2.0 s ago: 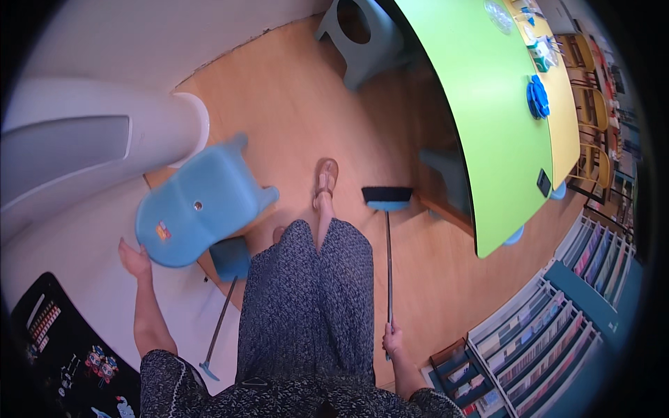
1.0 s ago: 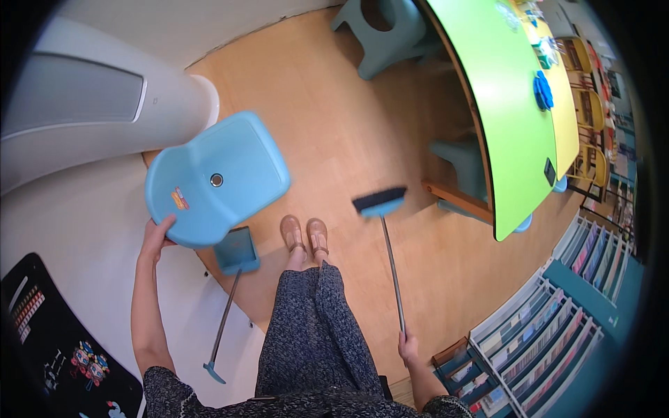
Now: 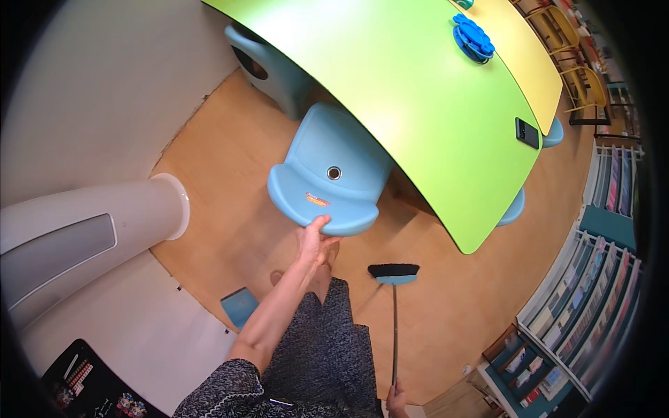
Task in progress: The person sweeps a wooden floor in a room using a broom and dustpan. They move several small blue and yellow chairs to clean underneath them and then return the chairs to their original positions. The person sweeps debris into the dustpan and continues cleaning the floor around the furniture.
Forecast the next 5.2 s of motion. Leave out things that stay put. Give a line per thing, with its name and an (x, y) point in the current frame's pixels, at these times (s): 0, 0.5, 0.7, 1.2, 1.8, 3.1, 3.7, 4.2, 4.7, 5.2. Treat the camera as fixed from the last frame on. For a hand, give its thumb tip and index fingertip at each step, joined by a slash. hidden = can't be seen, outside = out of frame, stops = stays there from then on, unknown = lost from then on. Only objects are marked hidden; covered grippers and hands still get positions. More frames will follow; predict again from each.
small blue plastic chair: (332, 172) (341, 142) (338, 127) (339, 129) (339, 148) stops
blue broom with black bristles: (394, 275) (397, 272) (397, 272) (396, 269) (274, 196) (382, 285) (225, 286) (376, 276) (347, 302) (428, 325)
blue long-handled dustpan: (240, 307) (240, 307) (240, 307) (240, 307) (240, 307) (241, 314) (242, 323) (245, 321) (255, 323) (266, 308)
left hand: (327, 216)/(325, 212) (354, 150)/(348, 145) (351, 125)/(348, 126) (353, 129)/(344, 130) (263, 317)/(265, 317) (234, 392)/(232, 392) (225, 385)/(222, 382) (231, 380)/(233, 380) (227, 377)/(229, 382) (233, 379)/(234, 383)
right hand: (392, 388)/(397, 381) (387, 390)/(388, 390) (388, 390)/(390, 390) (390, 390)/(393, 387) (380, 345)/(380, 331) (423, 369)/(424, 358) (316, 344)/(314, 331) (414, 370)/(416, 360) (381, 389)/(382, 379) (435, 388)/(437, 377)

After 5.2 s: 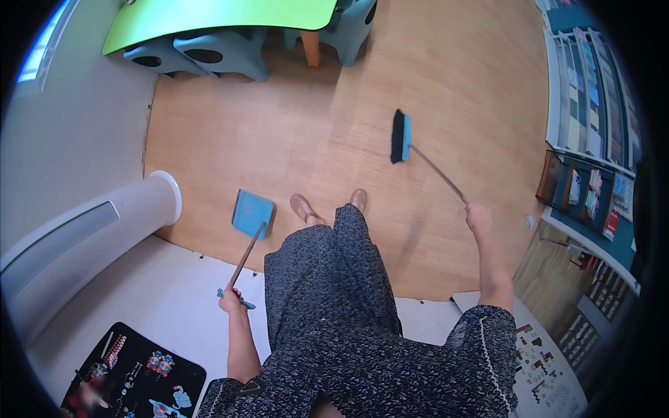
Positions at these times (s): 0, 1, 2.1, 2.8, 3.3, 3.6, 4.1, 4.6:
blue broom with black bristles: (402, 137) (461, 124) (472, 133) (434, 265) (523, 156) (533, 159) (452, 276) (521, 151)
blue long-handled dustpan: (253, 214) (277, 177) (335, 120) (411, 106) (431, 99) (436, 99) (447, 106) (445, 96)
left hand: (230, 284)/(232, 288) (239, 264)/(240, 270) (293, 171)/(286, 171) (403, 88)/(390, 86) (450, 79)/(436, 75) (452, 71)/(442, 68) (465, 73)/(454, 69) (464, 72)/(451, 70)
right hand: (470, 212)/(464, 196) (487, 205)/(487, 194) (499, 236)/(501, 216) (428, 277)/(428, 282) (501, 131)/(502, 134) (513, 169)/(505, 172) (450, 283)/(450, 285) (493, 153)/(493, 153)

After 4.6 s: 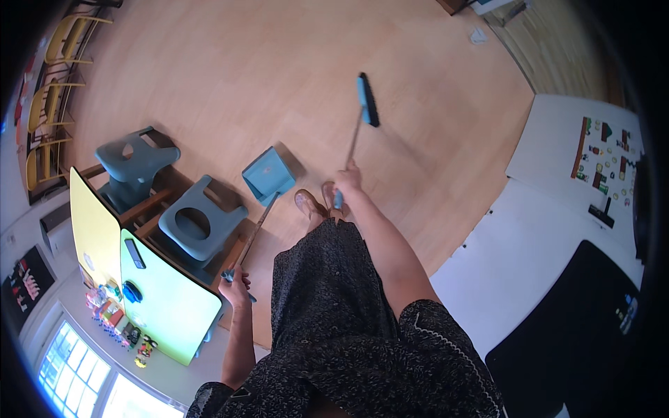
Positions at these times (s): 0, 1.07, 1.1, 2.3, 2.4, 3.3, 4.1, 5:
blue broom with black bristles: (367, 100) (289, 107) (283, 102) (241, 210) (250, 184) (210, 178) (206, 81) (255, 48)
blue long-handled dustpan: (269, 176) (243, 195) (242, 196) (150, 147) (146, 144) (140, 148) (168, 149) (191, 121)
left hand: (237, 265)/(236, 264) (239, 289)/(239, 287) (239, 290)/(238, 288) (183, 275)/(182, 270) (180, 273)/(179, 267) (182, 272)/(186, 271) (204, 257)/(209, 255) (202, 212)/(207, 215)
right hand: (340, 174)/(344, 161) (255, 131)/(259, 130) (250, 125)/(254, 123) (307, 194)/(316, 184) (320, 155)/(335, 154) (274, 138)/(280, 134) (346, 67)/(335, 60) (366, 72)/(364, 67)

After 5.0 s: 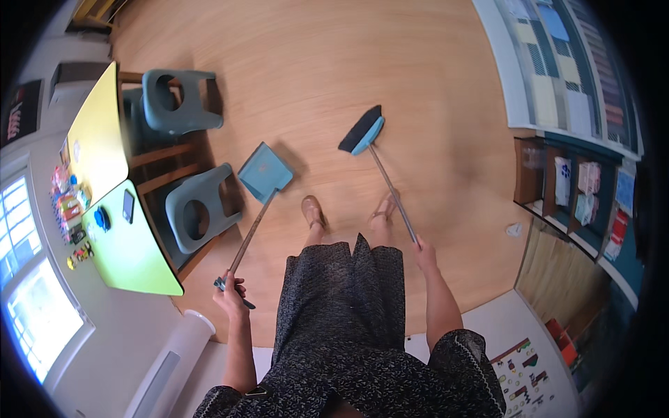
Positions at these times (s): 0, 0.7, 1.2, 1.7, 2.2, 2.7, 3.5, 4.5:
blue broom with black bristles: (363, 132) (491, 174) (506, 226) (488, 112) (415, 140) (503, 191) (455, 159) (406, 81)
blue long-handled dustpan: (266, 172) (350, 166) (365, 162) (351, 163) (349, 166) (346, 164) (320, 175) (328, 165)
left hand: (230, 273)/(230, 270) (278, 217)/(273, 211) (293, 215)/(288, 213) (283, 223)/(276, 221) (291, 223)/(284, 219) (294, 225)/(286, 220) (292, 223)/(289, 219) (290, 226)/(285, 223)
right hand: (414, 243)/(416, 234) (430, 279)/(440, 271) (487, 226)/(488, 228) (459, 182)/(460, 178) (407, 263)/(411, 251) (486, 211)/(483, 218) (441, 247)/(436, 249) (440, 183)/(444, 169)

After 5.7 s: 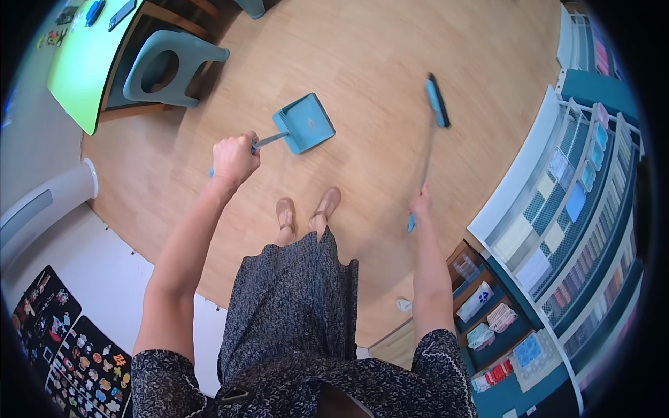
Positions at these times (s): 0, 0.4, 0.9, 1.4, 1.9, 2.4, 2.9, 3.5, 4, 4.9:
blue broom with black bristles: (437, 100) (367, 141) (350, 120) (365, 170) (416, 202) (349, 159) (327, 153) (345, 142) (370, 127) (345, 104)
blue long-handled dustpan: (304, 123) (296, 138) (279, 175) (286, 186) (324, 177) (315, 174) (297, 171) (289, 170) (281, 171) (254, 174)
left hand: (254, 149)/(253, 145) (237, 170)/(236, 163) (214, 211)/(215, 202) (225, 216)/(227, 208) (279, 185)/(284, 180) (281, 182)/(286, 180) (265, 181)/(270, 178) (248, 182)/(251, 180) (236, 188)/(240, 184) (213, 221)/(213, 214)
right hand: (416, 190)/(420, 184) (391, 265)/(398, 249) (390, 255)/(395, 237) (424, 280)/(424, 264) (361, 274)/(369, 268) (328, 294)/(336, 279) (316, 261)/(325, 249) (325, 248)/(337, 236) (343, 245)/(357, 231) (341, 204)/(350, 190)

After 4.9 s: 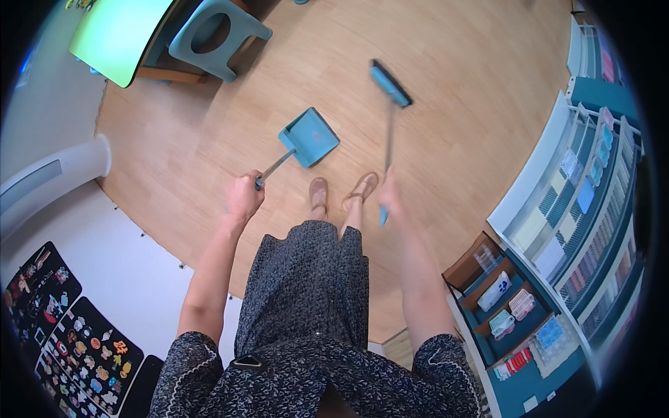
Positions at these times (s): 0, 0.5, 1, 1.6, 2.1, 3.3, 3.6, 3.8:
blue broom with black bristles: (391, 84) (354, 111) (328, 114) (331, 111) (405, 81) (347, 28) outside outside
blue long-handled dustpan: (309, 137) (297, 140) (229, 108) (230, 103) (311, 79) (306, 58) (293, 59) (297, 44)
left hand: (260, 184)/(260, 177) (250, 200)/(249, 192) (196, 242)/(195, 238) (204, 244)/(205, 241) (265, 223)/(267, 225) (256, 148)/(266, 153) (257, 147)/(267, 151) (263, 129)/(269, 132)
right hand: (385, 176)/(392, 163) (373, 261)/(378, 243) (387, 256)/(392, 238) (436, 167)/(434, 161) (494, 185)/(489, 170) (446, 81)/(440, 82) (415, 48)/(412, 48) (476, 59)/(473, 59)

